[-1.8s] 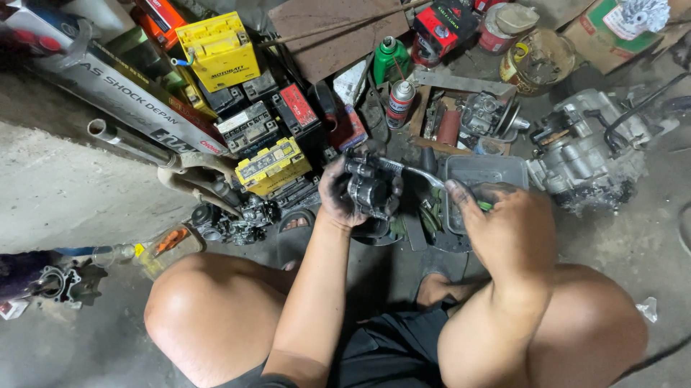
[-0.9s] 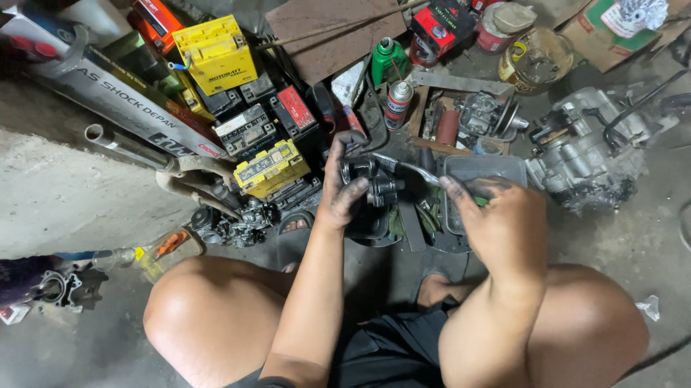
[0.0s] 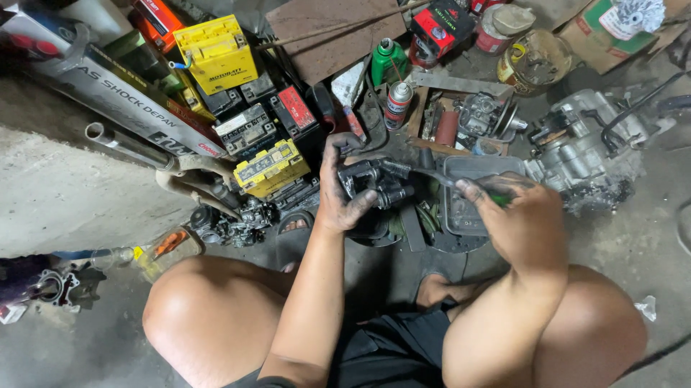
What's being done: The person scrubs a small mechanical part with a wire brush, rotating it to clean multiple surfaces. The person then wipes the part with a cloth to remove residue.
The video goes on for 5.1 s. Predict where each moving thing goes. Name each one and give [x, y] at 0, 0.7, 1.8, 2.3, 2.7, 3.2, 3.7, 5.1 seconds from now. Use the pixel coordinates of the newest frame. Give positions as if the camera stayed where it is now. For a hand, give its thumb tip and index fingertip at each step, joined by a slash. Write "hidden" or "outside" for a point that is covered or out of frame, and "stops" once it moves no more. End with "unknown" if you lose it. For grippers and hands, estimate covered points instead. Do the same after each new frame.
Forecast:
black metal brake caliper: [375, 184] [384, 190] [354, 167] [343, 165] [344, 162] [359, 169] [364, 190] [365, 192]
small green-handled brush: [447, 182] [442, 178] [409, 167] [408, 174] [410, 171] [427, 176] [424, 187] [428, 193]
left hand: [375, 194]/[370, 148] [386, 199]/[364, 147] [322, 146]/[355, 136] [305, 142]/[359, 130] [302, 137]/[356, 126] [342, 134]/[365, 142] [369, 145]/[367, 156] [380, 155]/[373, 163]
right hand: [463, 183]/[475, 195] [459, 182]/[466, 185] [416, 165]/[423, 174] [423, 169]/[425, 174] [424, 169]/[430, 167] [432, 169]/[452, 166] [431, 176]/[452, 170] [437, 187]/[454, 180]

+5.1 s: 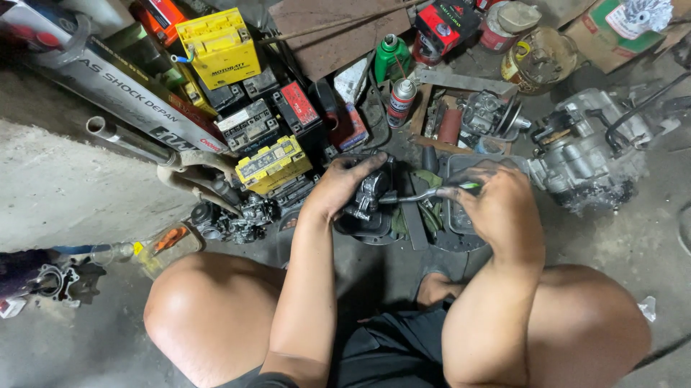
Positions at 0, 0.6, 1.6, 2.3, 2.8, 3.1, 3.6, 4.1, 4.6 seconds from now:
black metal brake caliper: [368, 191] [369, 191] [363, 165] [345, 156] [346, 156] [349, 159] [348, 160] [341, 164] [338, 166]
small green-handled brush: [432, 193] [430, 190] [424, 163] [408, 170] [416, 172] [407, 172] [411, 177] [410, 185] [408, 189]
left hand: [384, 154]/[376, 161] [367, 159]/[359, 166] [346, 125]/[371, 143] [314, 122]/[349, 135] [310, 111]/[350, 125] [310, 117]/[364, 121] [305, 128]/[365, 116] [306, 137]/[356, 127] [296, 144]/[351, 129]
right hand: [442, 187]/[458, 180] [438, 188]/[459, 177] [441, 165]/[446, 173] [427, 169]/[427, 171] [438, 170]/[438, 171] [428, 171]/[428, 172] [428, 179]/[428, 182] [434, 180]/[433, 186] [425, 188]/[424, 193]

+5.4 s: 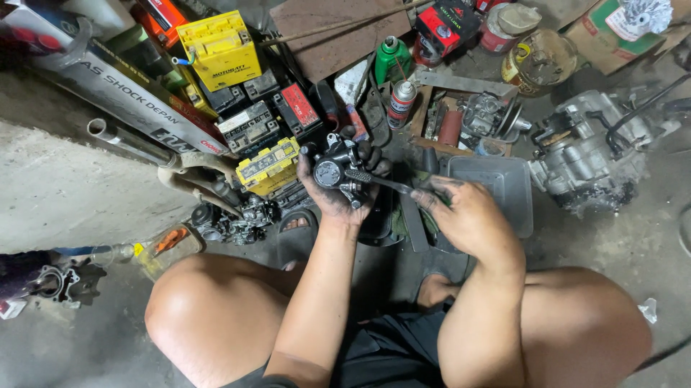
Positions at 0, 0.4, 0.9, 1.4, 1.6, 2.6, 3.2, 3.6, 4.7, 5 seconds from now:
black metal brake caliper: [339, 169] [343, 167] [343, 164] [347, 165] [344, 165] [335, 164] [341, 162] [352, 162] [376, 170] [374, 168]
small green-handled brush: [402, 189] [404, 182] [413, 179] [413, 181] [420, 183] [409, 196] [419, 179] [423, 167] [425, 196] [426, 195]
left hand: [302, 147]/[355, 130] [304, 147]/[356, 128] [306, 144]/[356, 127] [306, 142]/[355, 122] [306, 140]/[353, 121] [294, 142]/[350, 128] [310, 136]/[361, 134] [315, 128]/[365, 132] [362, 129]/[378, 143] [357, 128]/[374, 143]
right hand: [420, 187]/[419, 191] [425, 178]/[425, 185] [436, 179]/[438, 180] [436, 180]/[436, 185] [441, 182]/[446, 183] [425, 191]/[424, 195] [440, 179]/[443, 175] [444, 171]/[444, 174] [437, 195]/[446, 198] [441, 194]/[450, 195]

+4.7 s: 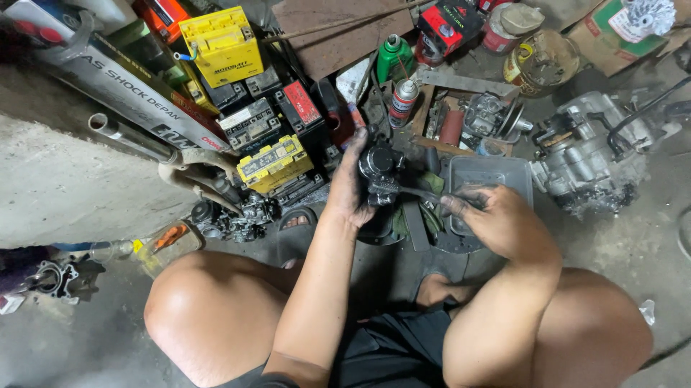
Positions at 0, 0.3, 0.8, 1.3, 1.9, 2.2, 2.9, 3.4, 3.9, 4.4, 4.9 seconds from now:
black metal brake caliper: [379, 170] [377, 168] [362, 162] [339, 163] [335, 162] [335, 162] [346, 159] [346, 159] [352, 157] [368, 162] [368, 164]
small green-handled brush: [428, 196] [429, 196] [415, 190] [398, 191] [391, 191] [400, 194] [404, 178] [409, 180] [408, 170] [409, 175] [418, 181]
left hand: [366, 129]/[381, 143] [361, 127]/[377, 143] [335, 124]/[372, 141] [300, 140]/[353, 132] [300, 139]/[350, 133] [301, 140]/[351, 133] [314, 136]/[361, 137] [302, 127]/[354, 135] [312, 112]/[351, 125] [341, 111]/[365, 128] [350, 112]/[367, 128]
right hand: [440, 196]/[448, 199] [445, 194]/[453, 196] [433, 191]/[434, 194] [413, 188]/[411, 190] [404, 189]/[400, 193] [417, 190]/[417, 193] [426, 177]/[424, 180] [434, 181]/[433, 188] [423, 171]/[421, 180] [434, 175]/[433, 181] [438, 186]/[440, 187]

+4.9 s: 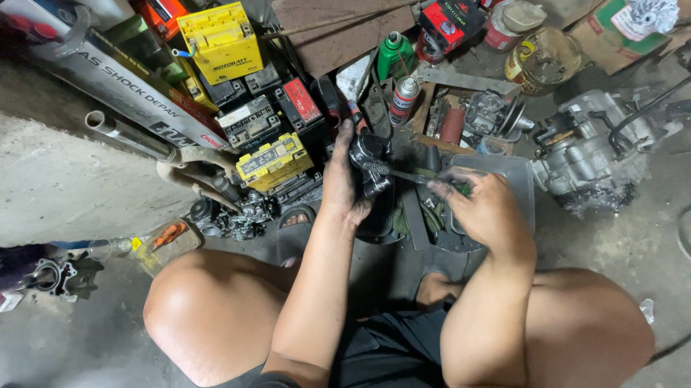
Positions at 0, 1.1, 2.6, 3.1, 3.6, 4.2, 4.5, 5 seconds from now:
black metal brake caliper: [369, 163] [364, 162] [349, 155] [354, 151] [357, 148] [363, 144] stops
small green-handled brush: [420, 180] [429, 168] [415, 178] [412, 180] [403, 181] [401, 177] [417, 178] [417, 180]
left hand: [352, 110]/[369, 126] [340, 112]/[356, 126] [313, 138]/[355, 117] [309, 133]/[360, 115] [319, 129]/[356, 122] [330, 121]/[361, 117] [322, 125]/[359, 120] [344, 136]/[360, 130]
right hand: [440, 185]/[442, 186] [446, 169]/[447, 178] [435, 181]/[428, 191] [424, 179]/[422, 185] [418, 181]/[418, 179] [421, 178]/[423, 178] [433, 179]/[437, 180] [434, 180]/[438, 182]

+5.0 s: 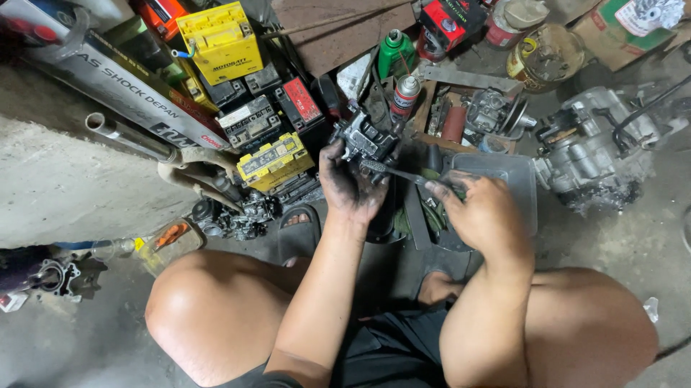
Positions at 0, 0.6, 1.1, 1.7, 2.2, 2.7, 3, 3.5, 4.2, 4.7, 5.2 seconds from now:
black metal brake caliper: [364, 140] [364, 141] [362, 142] [365, 145] [365, 141] [367, 143] [354, 143] [342, 140] [350, 145] [340, 144] [360, 155]
small green-handled brush: [417, 179] [420, 180] [418, 181] [417, 174] [422, 173] [419, 175] [434, 164] [399, 195] [379, 221] [430, 161] [419, 172]
left hand: [343, 135]/[359, 129] [345, 137]/[357, 129] [333, 125]/[357, 120] [338, 120]/[360, 120] [339, 120]/[354, 122] [345, 118]/[354, 121] [330, 121]/[338, 125] [312, 122]/[330, 117] [308, 117]/[342, 110] [315, 114]/[335, 121] [346, 114]/[355, 132]
right hand: [434, 179]/[437, 181] [440, 181]/[445, 181] [434, 183]/[443, 182] [431, 174]/[440, 171] [437, 173]/[447, 173] [437, 172]/[441, 173] [445, 172]/[466, 175] [400, 196]/[408, 198] [384, 221]/[387, 224] [439, 181]/[447, 185] [437, 177]/[440, 175]

